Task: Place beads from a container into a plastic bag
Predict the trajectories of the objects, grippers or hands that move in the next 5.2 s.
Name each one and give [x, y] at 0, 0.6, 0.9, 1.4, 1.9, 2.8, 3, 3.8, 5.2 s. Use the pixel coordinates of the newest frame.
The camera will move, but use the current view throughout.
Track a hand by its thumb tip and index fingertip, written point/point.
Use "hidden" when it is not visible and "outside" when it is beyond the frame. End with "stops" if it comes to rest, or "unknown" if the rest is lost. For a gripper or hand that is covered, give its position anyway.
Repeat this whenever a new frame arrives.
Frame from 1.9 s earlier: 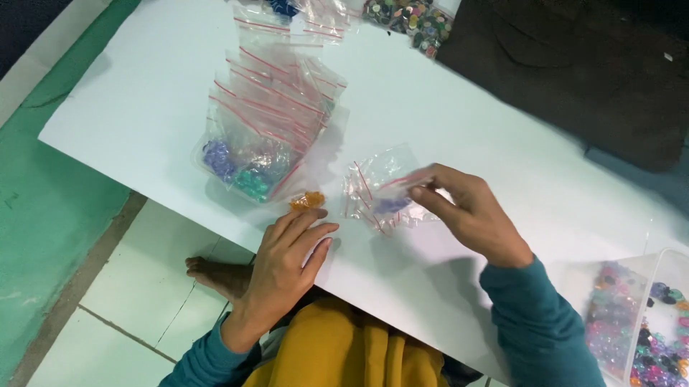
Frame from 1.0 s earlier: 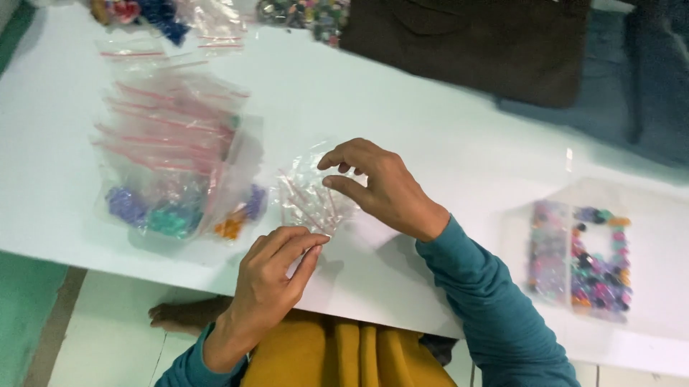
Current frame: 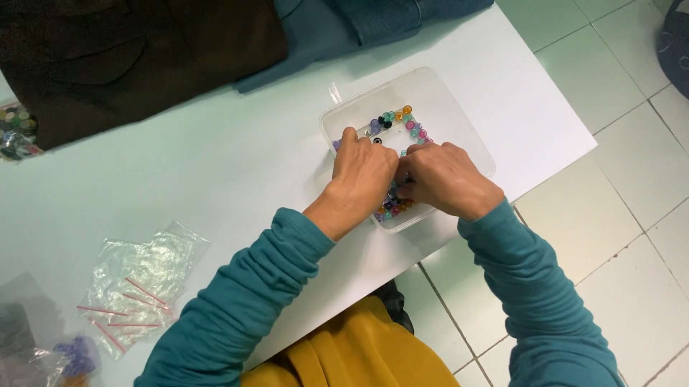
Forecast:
left hand: [373, 174]/[375, 176] [370, 167]/[372, 168] [377, 181]/[379, 182] [345, 199]/[335, 184] [271, 230]/[257, 222] [360, 151]/[367, 155] [361, 147]/[368, 151] [277, 251]/[276, 247] [353, 144]/[359, 147]
right hand: [402, 195]/[401, 182] [400, 180]/[403, 175] [415, 178]/[414, 171] [379, 190]/[377, 179] [288, 222]/[287, 217] [407, 188]/[403, 176] [407, 180]/[400, 171] [301, 244]/[292, 238] [412, 155]/[408, 145]

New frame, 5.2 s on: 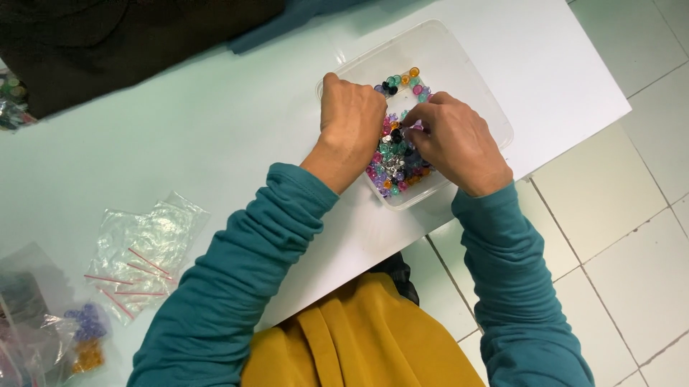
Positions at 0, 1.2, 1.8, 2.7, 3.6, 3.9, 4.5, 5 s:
purple bead: hidden hidden hidden hidden hidden [280, 191] [271, 210] [264, 224]
purple bead: hidden hidden hidden hidden hidden [301, 216] [273, 221] [273, 221]
left hand: [350, 121]/[355, 125] [270, 248]/[265, 250] [382, 146]/[395, 150] [378, 104]/[383, 116] [369, 122]/[367, 124] [266, 193]/[267, 192] [268, 184]/[271, 175] [393, 162]/[397, 167]
right hand: [412, 134]/[408, 123] [295, 239]/[295, 235] [436, 138]/[436, 129] [427, 145]/[417, 137] [406, 125]/[406, 116] [297, 218]/[296, 207] [304, 218]/[293, 209] [431, 171]/[426, 163]

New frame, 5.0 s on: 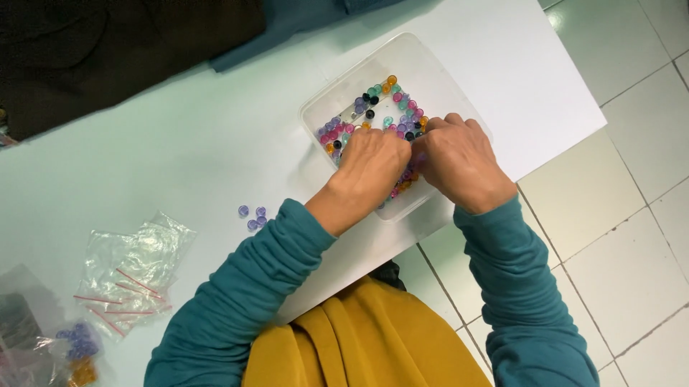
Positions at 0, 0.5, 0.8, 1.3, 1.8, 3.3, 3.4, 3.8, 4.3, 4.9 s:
small clear zip bag with red seal: hidden hidden hidden hidden [136, 263] [192, 192] [186, 195] [161, 202] [164, 197] [198, 202]
purple bead: hidden hidden [261, 159] [236, 193] [222, 210] [222, 210] [222, 210] [222, 210] [235, 214] hidden
purple bead: hidden hidden [316, 176] [259, 212] stops
left hand: [384, 157]/[388, 163] [383, 149]/[386, 151] [257, 167]/[253, 160] [234, 200]/[232, 186] [153, 338]/[152, 324] [214, 195]/[194, 184] [224, 207]/[184, 162] [190, 207]/[166, 177] [195, 205]/[160, 173] [225, 214]/[198, 179]
right hand: [421, 168]/[417, 160] [420, 159]/[411, 152] [318, 187]/[318, 172] [261, 193]/[254, 184] [152, 292]/[143, 267] [190, 202]/[190, 196] [199, 201]/[193, 201] [210, 187]/[195, 182] [241, 218]/[230, 212] [206, 199]/[191, 191]

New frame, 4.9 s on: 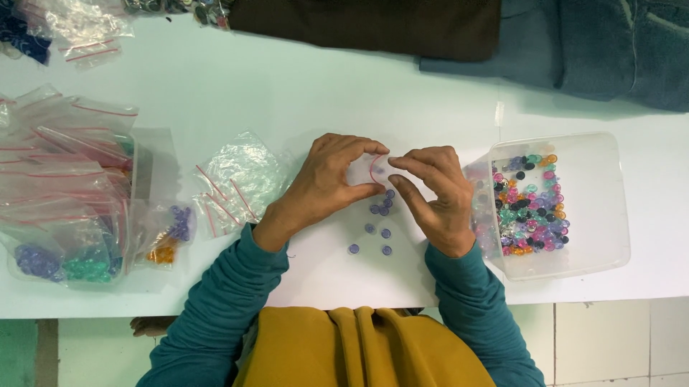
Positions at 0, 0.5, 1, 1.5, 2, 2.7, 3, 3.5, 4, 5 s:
small clear zip bag with red seal: [369, 169] [340, 140] [371, 171] [368, 169] [339, 139] [363, 157] [357, 145] [380, 168] [380, 163] [376, 161]
purple bead: [390, 193] [388, 198] [395, 174] hidden hidden hidden hidden hidden hidden hidden
purple bead: [369, 228] [369, 228] [369, 228] [369, 228] [369, 228] [369, 228] [369, 228] [413, 189] hidden hidden
purple bead: [385, 233] [385, 233] [385, 233] [385, 233] [385, 233] [385, 233] [385, 233] [418, 190] hidden hidden
purple bead: [388, 202] [388, 203] [403, 173] hidden hidden hidden hidden hidden hidden hidden
left hand: [383, 191]/[385, 151] [359, 162]/[354, 118] [385, 192]/[388, 153] [385, 192]/[386, 152] [361, 162]/[356, 118] [380, 182]/[382, 136] [377, 169]/[376, 123] [395, 193]/[399, 147] [395, 188]/[398, 143] [395, 187]/[391, 140]
right hand: [391, 173]/[392, 161] [395, 205]/[382, 194] [397, 176]/[393, 164] [402, 172]/[396, 162] [377, 211]/[366, 200] [404, 172]/[403, 159] [388, 215]/[381, 200] [418, 194]/[416, 181] [411, 210]/[414, 195] [413, 160]/[411, 148]

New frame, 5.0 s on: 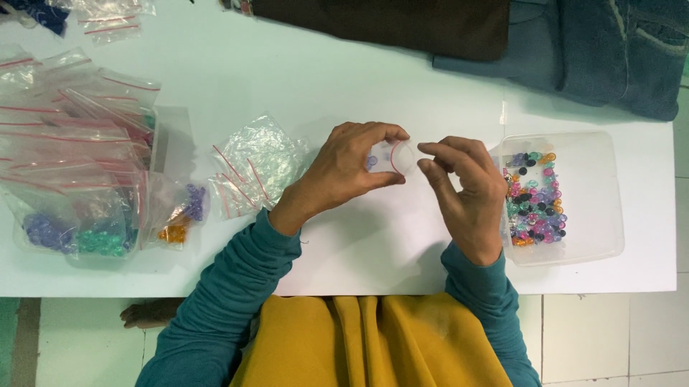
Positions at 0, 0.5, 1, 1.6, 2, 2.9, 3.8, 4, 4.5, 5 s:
small clear zip bag with red seal: [388, 157] [373, 143] [393, 145] [388, 153] [387, 150] [377, 146] [159, 185] [176, 193] stops
left hand: [405, 183]/[404, 137] [392, 146]/[363, 116] [384, 159]/[378, 146] [386, 150]/[383, 147] [387, 145]/[385, 139] [283, 204]/[243, 169] [294, 212]/[274, 180] [290, 212]/[267, 173] [331, 230]/[328, 188] [487, 196]/[490, 203]
right hand: [426, 155]/[425, 143] [372, 152]/[368, 147] [393, 140]/[392, 135] [405, 135]/[404, 133] [394, 146]/[394, 142] [389, 147]/[382, 144] [107, 189]/[95, 190] [146, 158]/[125, 137] [459, 217]/[454, 197] [577, 240]/[574, 220]

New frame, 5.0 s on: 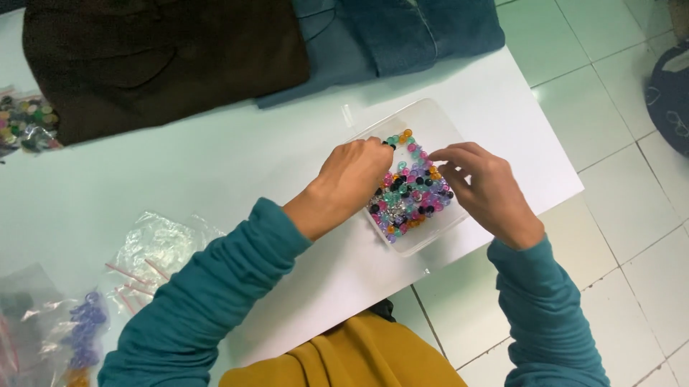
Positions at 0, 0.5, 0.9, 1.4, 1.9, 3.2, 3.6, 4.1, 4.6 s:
teal bead: hidden hidden hidden [309, 197] hidden [293, 216] stops
teal bead: hidden hidden hidden [337, 209] [292, 221] stops
teal bead: hidden hidden hidden hidden hidden [320, 205] [289, 240] hidden hidden
teal bead: hidden hidden hidden hidden hidden [373, 195] [305, 237] hidden hidden
left hand: [370, 165]/[375, 170] [382, 160]/[384, 162] [378, 161]/[382, 167] [310, 198]/[299, 195] [273, 212]/[266, 203] [318, 215]/[315, 199] [293, 246]/[285, 236] [372, 206]/[374, 198] [389, 184]/[391, 189]
right hand: [443, 169]/[433, 153] [405, 181]/[403, 176] [403, 185]/[404, 180] [342, 214]/[336, 202] [300, 220]/[291, 208] [372, 200]/[371, 187] [313, 241]/[310, 230] [414, 194]/[412, 189] [415, 192]/[408, 185]

